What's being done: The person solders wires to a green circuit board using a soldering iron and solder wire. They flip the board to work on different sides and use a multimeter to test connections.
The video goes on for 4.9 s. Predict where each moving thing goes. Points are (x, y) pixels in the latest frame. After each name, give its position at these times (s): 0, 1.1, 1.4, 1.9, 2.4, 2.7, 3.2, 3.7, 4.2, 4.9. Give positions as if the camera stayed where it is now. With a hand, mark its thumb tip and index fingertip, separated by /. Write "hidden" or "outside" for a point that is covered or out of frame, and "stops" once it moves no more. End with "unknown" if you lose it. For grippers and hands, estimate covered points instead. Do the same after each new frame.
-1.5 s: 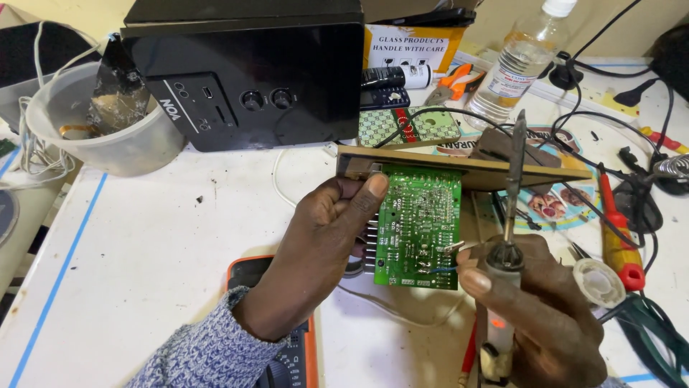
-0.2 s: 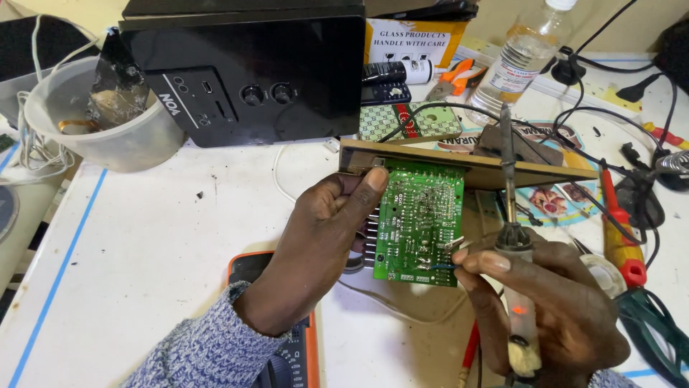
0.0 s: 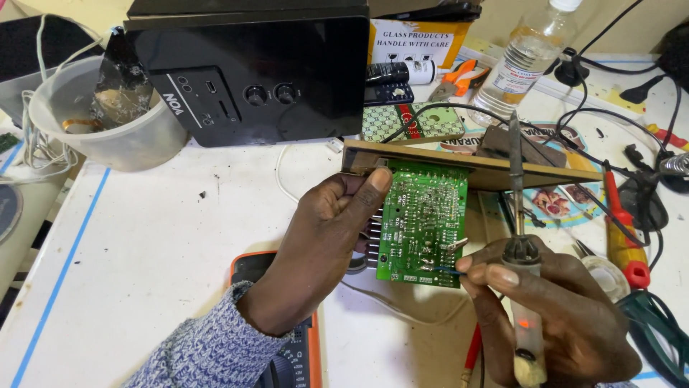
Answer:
soldering iron: (522, 259) (553, 255) (551, 251) (566, 242) (616, 294) (592, 286) (594, 285) (644, 286) (582, 129) (564, 87)
green circuit board mounted on wooden panel: (426, 210) (428, 211) (428, 212) (430, 211) (435, 209) (433, 210) (435, 212) (435, 212) (439, 209) (449, 166)
left hand: (383, 173)/(390, 188) (384, 175)/(390, 182) (384, 175)/(389, 184) (384, 173)/(388, 186) (390, 173)/(397, 185) (391, 174)/(396, 186) (394, 176)/(398, 188) (394, 176)/(397, 189) (391, 178)/(390, 194) (384, 208)/(364, 131)
right hand: (474, 276)/(501, 266) (497, 278)/(542, 264) (503, 269)/(532, 256) (554, 245)/(529, 256) (671, 284)/(629, 289) (647, 281)/(602, 275) (643, 278)/(605, 274) (675, 301)/(659, 280) (523, 174)/(568, 124) (513, 127)/(551, 69)

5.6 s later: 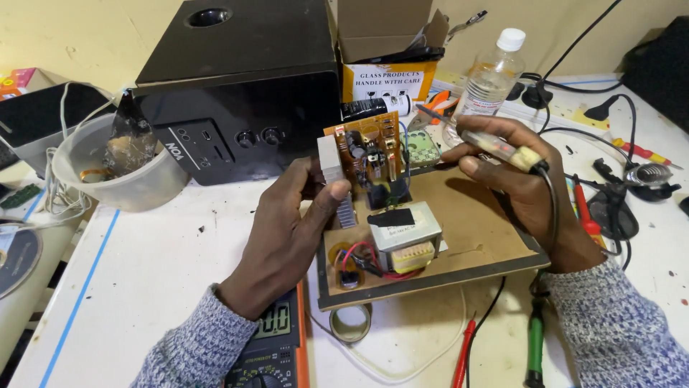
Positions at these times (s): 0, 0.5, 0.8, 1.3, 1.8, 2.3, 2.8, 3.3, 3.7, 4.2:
soldering iron: (479, 138) (465, 165) (462, 164) (458, 170) (419, 121) (417, 121) (417, 122) (417, 125) (428, 124) (466, 102)
green circuit board mounted on wooden panel: (398, 210) (382, 209) (381, 210) (378, 216) (382, 212) (377, 211) (376, 214) (375, 214) (381, 212) (376, 190)
left hand: (341, 185)/(343, 174) (331, 176)/(336, 175) (330, 175)/(337, 175) (338, 187)/(330, 190) (345, 189)/(327, 218) (341, 188)/(342, 184) (342, 189)/(343, 187) (342, 189)/(342, 184) (349, 198)/(324, 170) (357, 213)/(335, 158)
right hand: (463, 163)/(459, 125) (457, 167)/(436, 156) (453, 166)/(438, 151) (435, 171)/(427, 150) (387, 149)/(385, 124) (376, 152)/(386, 126) (378, 159)/(385, 126) (377, 159)/(388, 132) (388, 156)/(400, 129) (416, 169)/(443, 107)

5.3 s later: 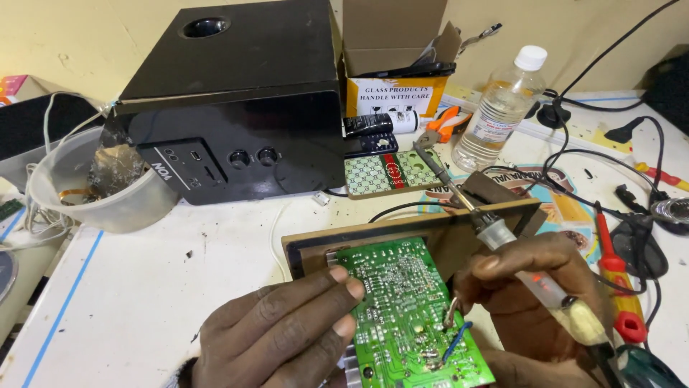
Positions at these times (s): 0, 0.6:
green circuit board mounted on wooden panel: (404, 289) (421, 292)
left hand: (349, 349)/(348, 320) (370, 344)/(381, 308)
right hand: (477, 339)/(491, 268) (541, 321)/(507, 278)

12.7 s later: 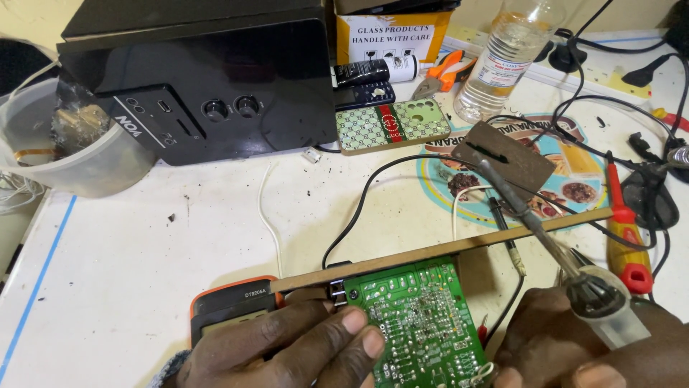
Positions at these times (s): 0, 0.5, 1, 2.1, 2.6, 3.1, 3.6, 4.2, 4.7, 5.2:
soldering iron: hidden (578, 276) (615, 316) (629, 338) (623, 319) (615, 312) (623, 310) (624, 298) (543, 245) (564, 256)
green circuit board mounted on wooden panel: (415, 307) (413, 308) (422, 332) (430, 320) (430, 320) (429, 318) (427, 320) (429, 317) (391, 286) (406, 274)
left hand: (349, 350)/(364, 322) (353, 358)/(362, 323) (375, 376)/(373, 351) (380, 366)/(388, 338) (380, 371)/(387, 338) (382, 362)/(387, 341) (375, 358)/(380, 337) (378, 353)/(380, 327) (385, 326)/(393, 289) (433, 354)/(426, 310)

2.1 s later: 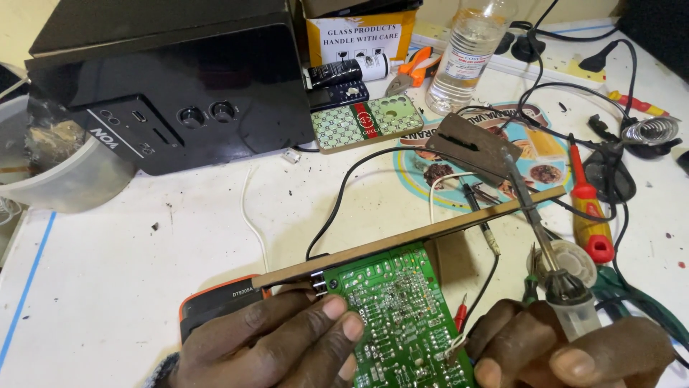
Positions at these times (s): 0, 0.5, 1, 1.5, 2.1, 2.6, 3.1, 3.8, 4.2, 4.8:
soldering iron: (568, 296) (567, 281) (563, 277) (567, 272) (565, 261) (489, 218) (510, 228) (512, 205) (438, 102) (407, 104)
green circuit board mounted on wooden panel: (396, 300) (396, 300) (395, 298) (395, 301) (394, 296) (356, 269) (377, 261) (377, 247) (359, 195) (361, 201)
left hand: (350, 347)/(357, 321) (351, 352)/(356, 320) (352, 344)/(356, 323) (347, 341)/(351, 320) (347, 335)/(347, 309) (350, 306)/(355, 272) (411, 337)/(404, 296) (407, 312)/(400, 275) (410, 247)/(375, 190) (377, 220)/(359, 176)
right hand: outside/(565, 353) (580, 382)/(567, 343) (573, 376)/(554, 326) (579, 376)/(553, 322) (494, 348)/(528, 302) (421, 287)/(460, 252) (441, 293)/(485, 262) (432, 258)/(464, 241) (395, 140)/(408, 121) (376, 127)/(377, 119)

